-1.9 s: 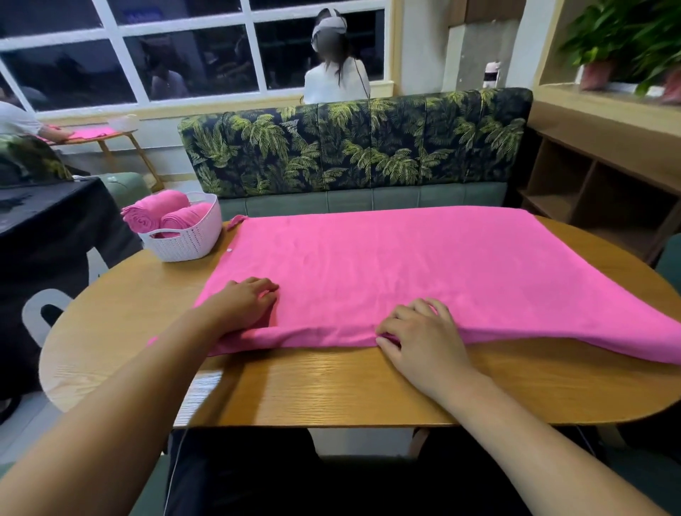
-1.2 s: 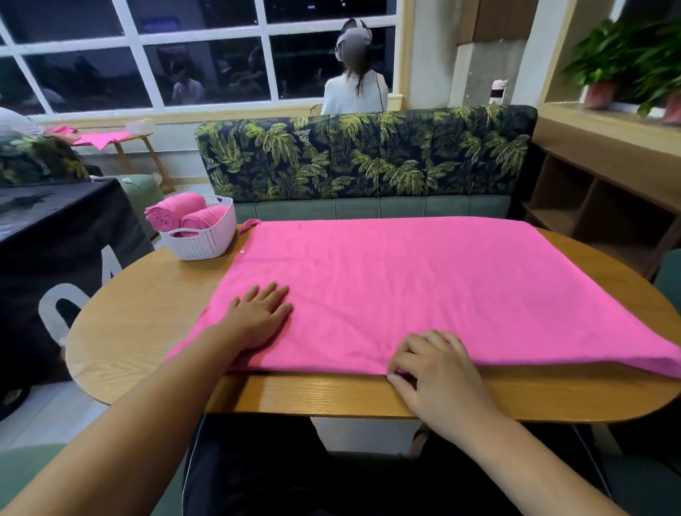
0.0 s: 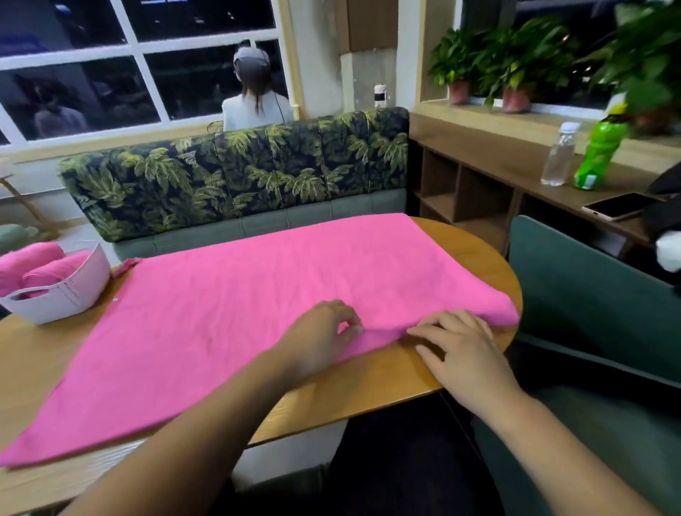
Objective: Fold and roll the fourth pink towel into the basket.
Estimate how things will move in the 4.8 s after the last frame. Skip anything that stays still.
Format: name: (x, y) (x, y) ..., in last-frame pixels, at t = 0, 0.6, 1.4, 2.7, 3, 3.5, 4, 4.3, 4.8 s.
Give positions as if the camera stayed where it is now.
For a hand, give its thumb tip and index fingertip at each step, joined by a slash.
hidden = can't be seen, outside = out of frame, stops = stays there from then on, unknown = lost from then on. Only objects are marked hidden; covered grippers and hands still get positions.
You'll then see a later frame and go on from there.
left hand: (356, 329)/(357, 332) (367, 336)/(365, 341) (323, 330)/(322, 308) (365, 334)/(344, 303) (268, 335)/(255, 310) (107, 397)/(82, 379) (238, 376)/(228, 341) (243, 343)/(235, 336) (291, 320)/(279, 295)
right hand: (419, 349)/(410, 333) (390, 347)/(386, 334) (404, 364)/(395, 351) (399, 300)/(401, 281) (317, 328)/(325, 298) (308, 333)/(321, 302) (292, 374)/(305, 327) (337, 333)/(346, 305) (406, 266)/(416, 250)

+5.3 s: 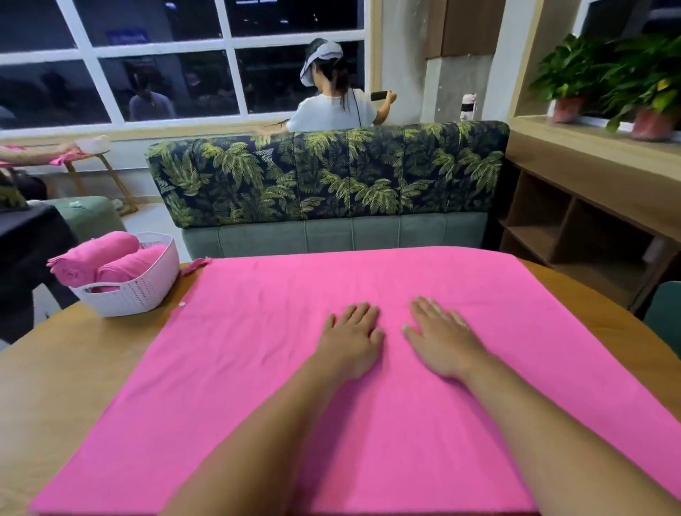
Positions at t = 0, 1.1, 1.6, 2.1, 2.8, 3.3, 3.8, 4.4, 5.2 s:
large pink towel: (367, 356) (363, 349) (360, 333) (361, 329) (359, 357) (365, 383) (364, 384) (370, 375) (383, 433)
left hand: (376, 326)/(371, 303) (329, 309)/(326, 286) (257, 273)/(247, 261) (268, 266)/(252, 254) (324, 334)/(310, 308) outside/(365, 483) (355, 504)/(342, 496) (245, 488)/(252, 461) outside
right hand: (406, 323)/(413, 298) (465, 279)/(479, 264) (381, 282)/(391, 262) (419, 259)/(431, 249) (394, 333)/(400, 304) (381, 514)/(359, 440) outside/(390, 490) (520, 466)/(536, 474) outside

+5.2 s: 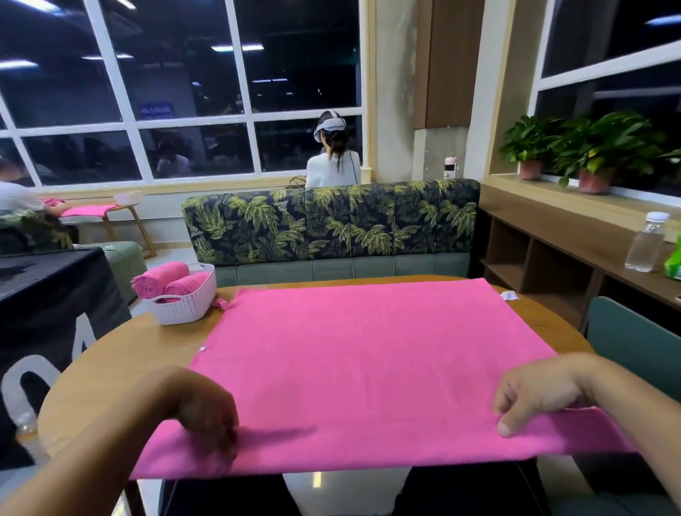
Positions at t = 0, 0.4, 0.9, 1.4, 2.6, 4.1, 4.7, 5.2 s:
large pink towel: (372, 367) (371, 343) (356, 319) (365, 324) (370, 349) (370, 349) (377, 347) (382, 342)
left hand: (238, 450)/(231, 444) (222, 322)/(214, 328) (258, 274)/(254, 277) (329, 305)/(330, 297) (252, 313)/(258, 311) (239, 311)/(238, 305) (356, 316)/(353, 309) (267, 310)/(260, 301)
right hand: (495, 430)/(518, 430) (467, 304)/(487, 314) (424, 259)/(437, 265) (379, 293)/(379, 287) (393, 306)/(386, 301) (368, 309)/(366, 298) (356, 318)/(361, 299) (351, 312)/(360, 295)

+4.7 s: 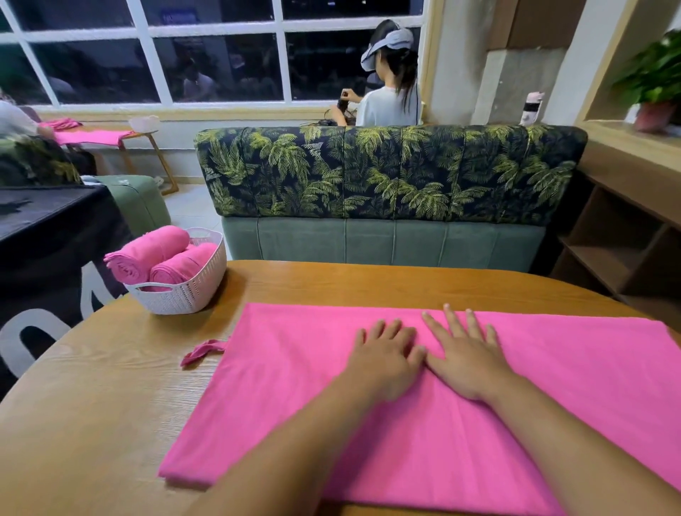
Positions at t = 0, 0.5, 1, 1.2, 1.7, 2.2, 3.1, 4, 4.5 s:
large pink towel: (447, 396) (453, 384) (447, 384) (445, 384) (449, 399) (457, 407) (451, 398) (417, 392) (444, 380)
left hand: (419, 346)/(411, 325) (289, 311)/(281, 292) (279, 398)/(281, 355) (292, 407)/(292, 365) (271, 459)/(282, 397) (229, 453)/(265, 407) (413, 418)/(385, 379) (450, 346)/(440, 340) (444, 313)/(443, 316)
right hand: (418, 346)/(424, 310) (410, 334)/(422, 302) (370, 384)/(376, 340) (357, 384)/(359, 350) (375, 466)/(378, 405) (406, 468)/(404, 409) (528, 468)/(513, 414) (623, 363)/(601, 347) (621, 327)/(618, 332)

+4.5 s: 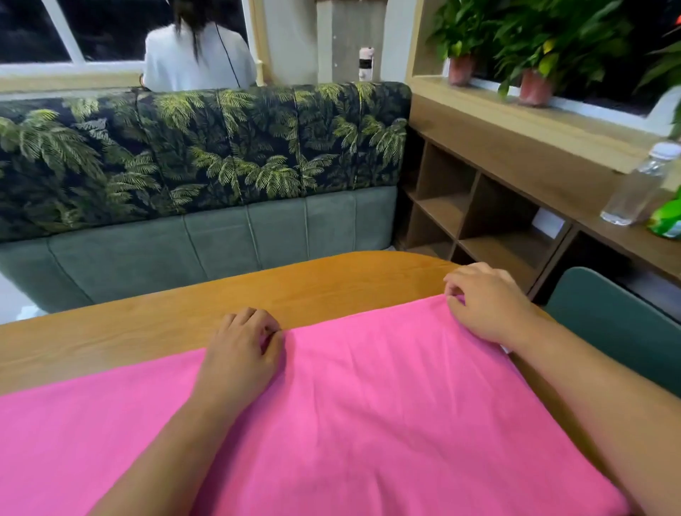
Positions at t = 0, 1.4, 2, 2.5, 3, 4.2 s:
large pink towel: (287, 426) (245, 460) (216, 508) outside outside outside
left hand: (277, 337)/(276, 340) (299, 389)/(320, 377) (286, 500)/(276, 416) outside outside outside
right hand: (453, 296)/(452, 303) (365, 393)/(367, 346) (476, 509)/(479, 413) outside/(497, 472) outside outside

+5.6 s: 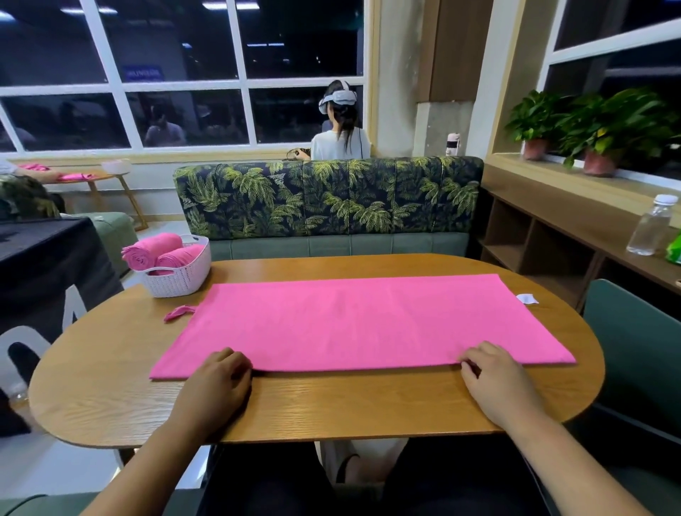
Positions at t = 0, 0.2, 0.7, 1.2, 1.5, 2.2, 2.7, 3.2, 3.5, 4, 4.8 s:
large pink towel: (360, 321) (359, 321) (358, 322) (359, 319) (359, 321) (354, 284) (356, 301) (354, 301) (353, 300) (352, 298) (357, 295)
left hand: (250, 374)/(251, 371) (234, 375)/(238, 370) (221, 379)/(229, 372) (231, 367)/(229, 367) (228, 369)/(229, 367) (235, 264)/(233, 269) (254, 276)/(249, 285) (250, 279)/(248, 286) (250, 279)/(248, 286) (290, 278)/(285, 282) (279, 274)/(270, 279)
right hand: (465, 364)/(459, 362) (472, 368)/(463, 366) (490, 363)/(486, 364) (416, 363)/(408, 350) (465, 362)/(452, 357) (446, 259)/(436, 259) (421, 279)/(417, 279) (420, 274)/(416, 276) (419, 273)/(416, 277) (397, 270)/(397, 274) (337, 292)/(341, 273)

